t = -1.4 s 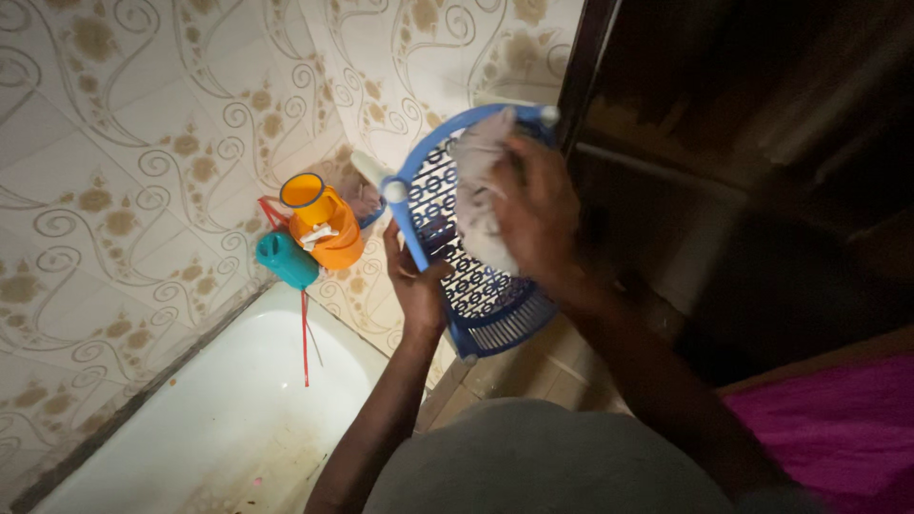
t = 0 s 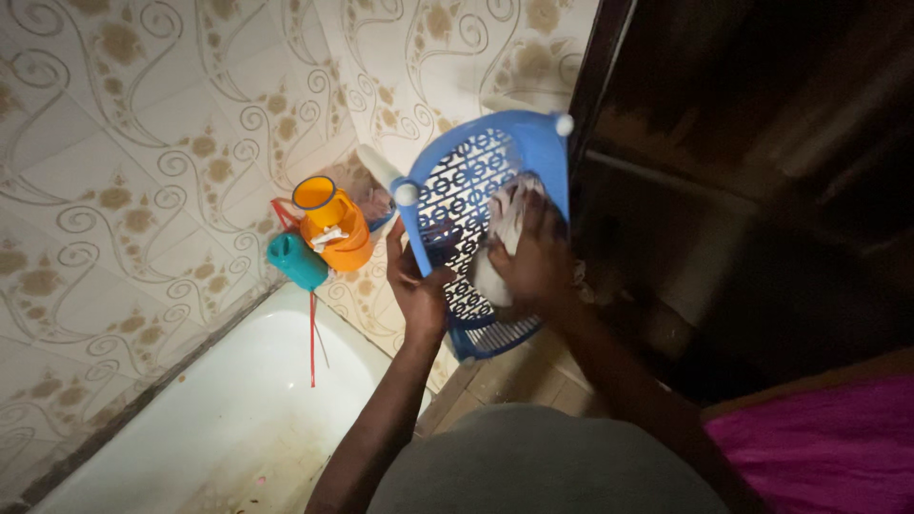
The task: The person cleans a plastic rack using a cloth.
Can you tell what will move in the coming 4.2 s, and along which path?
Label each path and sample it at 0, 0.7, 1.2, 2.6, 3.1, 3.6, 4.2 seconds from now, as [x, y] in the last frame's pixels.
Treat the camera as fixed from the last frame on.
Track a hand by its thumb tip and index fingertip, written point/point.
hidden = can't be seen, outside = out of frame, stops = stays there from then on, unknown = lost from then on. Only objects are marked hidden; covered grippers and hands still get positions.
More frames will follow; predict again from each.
blue plastic rack with white legs: [480, 228] [468, 213] [522, 244] [530, 232] [522, 221] [522, 233] [501, 220]
beige cloth: [506, 236] [511, 231] [489, 231] [504, 283] [474, 284] [484, 229] [452, 277]
left hand: [448, 277]/[407, 213] [435, 251]/[396, 213] [446, 245]/[442, 213] [439, 236]/[453, 212] [426, 236]/[439, 204] [427, 235]/[461, 221] [410, 249]/[442, 237]
right hand: [492, 246]/[538, 189] [502, 247]/[528, 179] [462, 258]/[452, 209] [519, 315]/[500, 261] [478, 317]/[462, 262] [496, 273]/[489, 203] [455, 338]/[442, 290]

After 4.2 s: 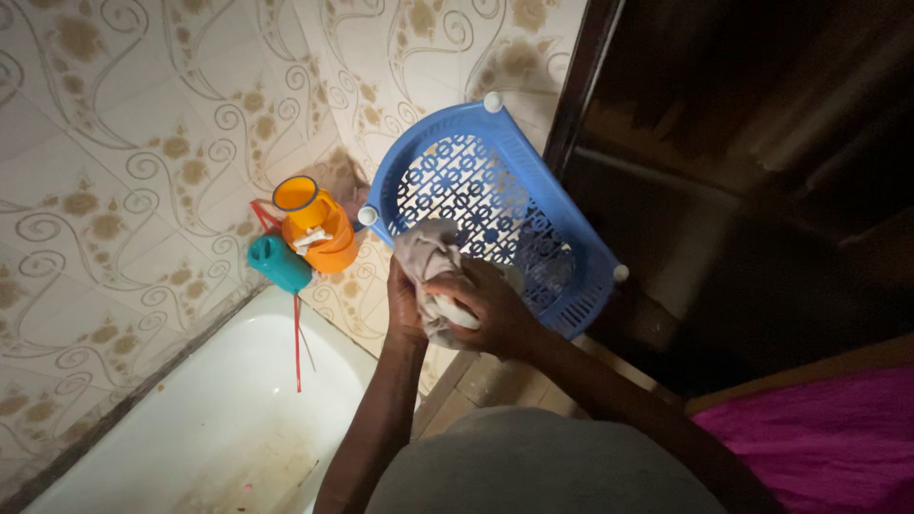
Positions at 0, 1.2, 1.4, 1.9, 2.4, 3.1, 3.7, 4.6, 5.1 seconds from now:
blue plastic rack with white legs: [488, 217] [488, 235] [480, 229] [447, 223] [408, 213] [462, 220] [436, 186] [443, 209] [457, 224]
beige cloth: [440, 274] [447, 280] [439, 282] [449, 287] [499, 279] [493, 211] [486, 298] [493, 234] [492, 226]
left hand: [398, 246]/[430, 234] [414, 251]/[428, 244] [401, 246]/[415, 239] [415, 242]/[409, 225] [365, 238]/[368, 225] [433, 249]/[410, 211] [390, 240]/[374, 206] [410, 244]/[394, 212] [431, 249]/[414, 224]
right hand: [443, 335]/[430, 287] [430, 304]/[427, 296] [435, 314]/[424, 301] [452, 323]/[445, 309] [503, 307]/[494, 285] [480, 243]/[504, 181] [464, 304]/[480, 289] [490, 250]/[503, 205] [491, 240]/[504, 199]

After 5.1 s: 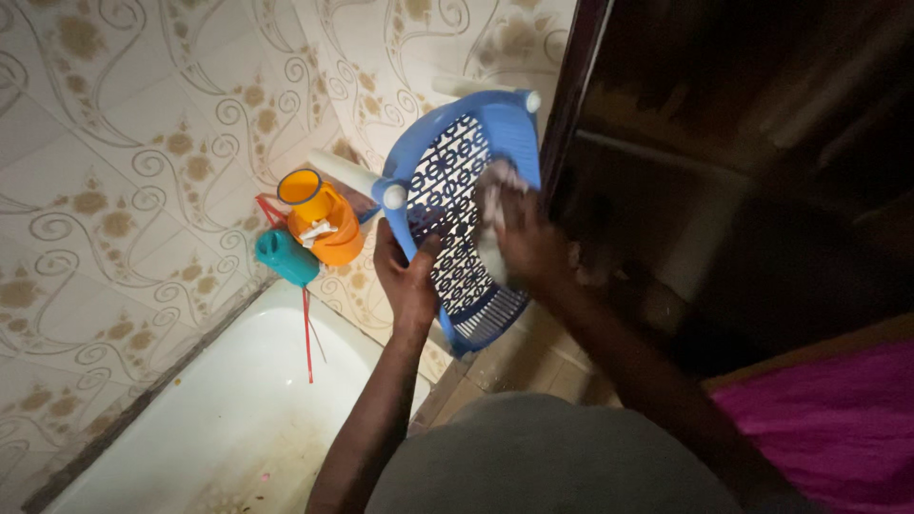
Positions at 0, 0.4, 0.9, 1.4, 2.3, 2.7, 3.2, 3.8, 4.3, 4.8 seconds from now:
blue plastic rack with white legs: [460, 214] [445, 206] [431, 215] [473, 238] [429, 243] [375, 247] [381, 257] [319, 242] [314, 249] [247, 275]
beige cloth: [497, 214] [494, 266] [471, 327] [415, 284] [397, 206] [406, 212] [385, 160] [432, 236] [426, 268] [392, 293]
left hand: [434, 241]/[416, 216] [418, 244]/[391, 205] [383, 268]/[371, 246] [394, 278]/[404, 255] [395, 265]/[366, 234] [351, 276]/[313, 246] [348, 277]/[310, 245] [297, 285]/[260, 253] [235, 287]/[209, 299] [262, 230]/[257, 222]
right hand: [496, 228]/[508, 185] [492, 274]/[511, 250] [452, 322]/[461, 316] [405, 275]/[396, 246] [396, 251]/[374, 216] [403, 229]/[399, 186] [397, 203]/[377, 149] [427, 249]/[444, 193] [426, 269]/[433, 225] [404, 311]/[395, 280]

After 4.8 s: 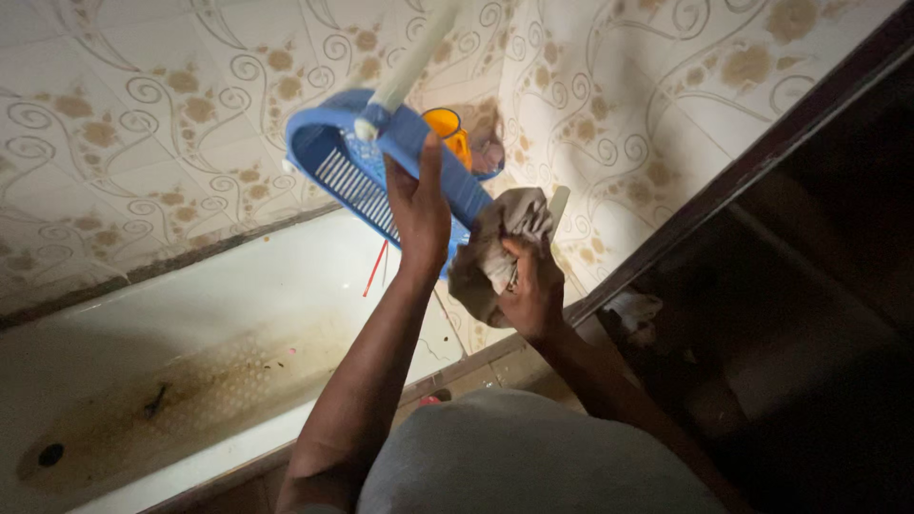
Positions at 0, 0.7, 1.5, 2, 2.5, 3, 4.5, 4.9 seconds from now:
blue plastic rack with white legs: [393, 174] [425, 231] [429, 256] [448, 249] [441, 241] [446, 231] [524, 241] [527, 244]
beige cloth: [500, 250] [448, 208] [467, 239] [485, 237] [488, 245] [490, 285] [577, 233] [583, 231]
left hand: [429, 139]/[424, 131] [395, 182]/[414, 186] [410, 174]/[404, 168] [445, 209]/[440, 194] [448, 200]/[435, 178] [443, 186]/[431, 168] [522, 282]/[531, 230] [526, 263]/[528, 249]
right hand: [501, 271]/[511, 239] [448, 268]/[433, 208] [465, 236]/[463, 195] [494, 225]/[488, 181] [490, 252]/[487, 203] [477, 296]/[472, 266] [577, 206]/[567, 174] [569, 196]/[582, 176]

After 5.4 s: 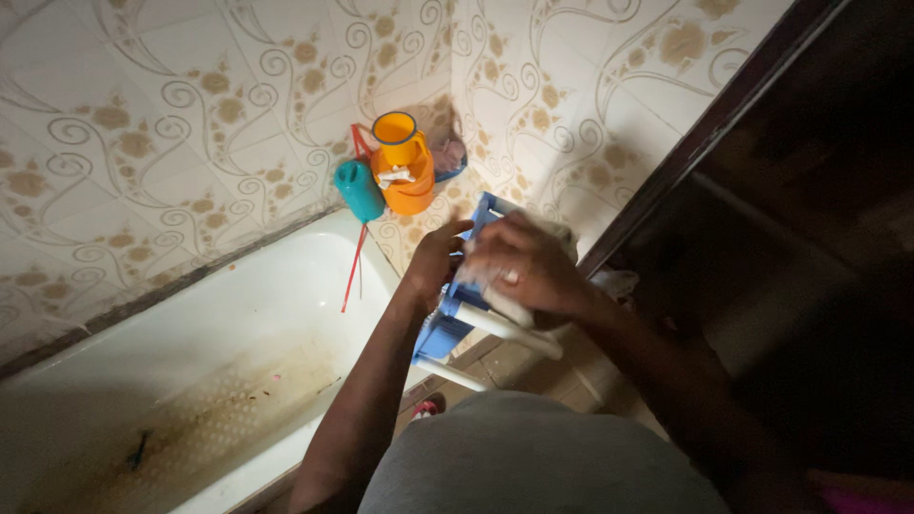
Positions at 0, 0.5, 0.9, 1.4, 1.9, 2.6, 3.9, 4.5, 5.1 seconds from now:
blue plastic rack with white legs: [464, 286] [468, 263] [480, 263] [467, 248] [459, 235] [439, 230] [455, 182] [447, 207] [469, 161]
beige cloth: [511, 268] [506, 267] [530, 237] [512, 262] [514, 253] [535, 258] [526, 257] [606, 245] [553, 297]
left hand: [454, 216]/[478, 229] [444, 206]/[473, 223] [455, 211]/[486, 219] [434, 208]/[462, 207] [451, 219]/[463, 211] [454, 215]/[453, 214] [480, 215]/[473, 214] [446, 214]/[450, 215] [481, 231]/[477, 219]
right hand: [483, 277]/[473, 266] [473, 290]/[459, 272] [500, 241]/[498, 199] [507, 250]/[515, 218] [506, 246]/[500, 208] [549, 242]/[540, 220] [556, 256]/[555, 226] [626, 239]/[657, 201] [536, 275]/[539, 259]

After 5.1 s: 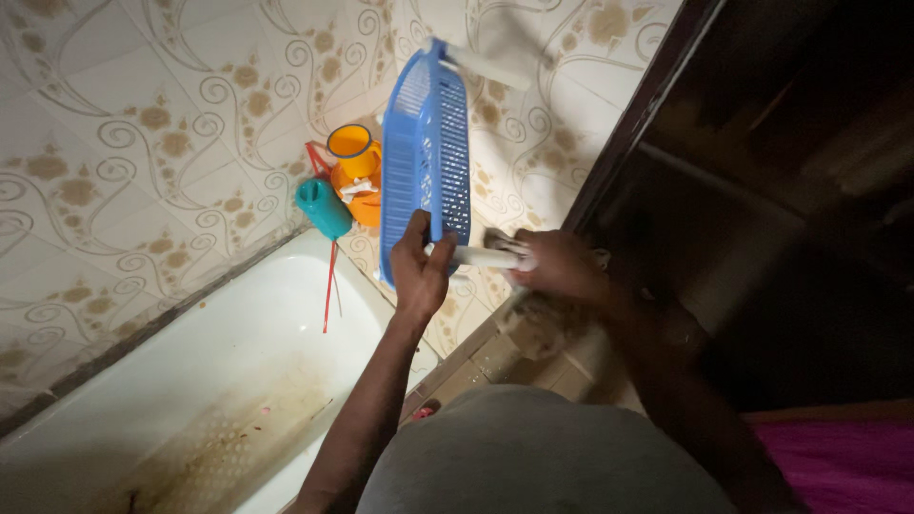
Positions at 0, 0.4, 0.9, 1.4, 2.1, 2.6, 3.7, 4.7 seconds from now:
blue plastic rack with white legs: [428, 168] [484, 165] [514, 189] [505, 193] [492, 187] [464, 184] [417, 216] [419, 244]
beige cloth: [528, 293] [556, 215] [541, 203] [541, 209] [519, 218] [524, 221] [470, 222] [445, 250]
left hand: [449, 236]/[443, 225] [441, 248]/[449, 236] [449, 243]/[466, 246] [450, 240]/[461, 258] [461, 243]/[464, 257] [475, 264]/[469, 263] [379, 196]/[403, 198] [398, 205]/[412, 210]
right hand: [508, 273]/[511, 257] [550, 232]/[547, 195] [530, 165]/[537, 137] [529, 157]/[529, 144] [501, 197]/[508, 173] [498, 175]/[545, 141] [463, 211]/[476, 190] [451, 279]/[443, 260]

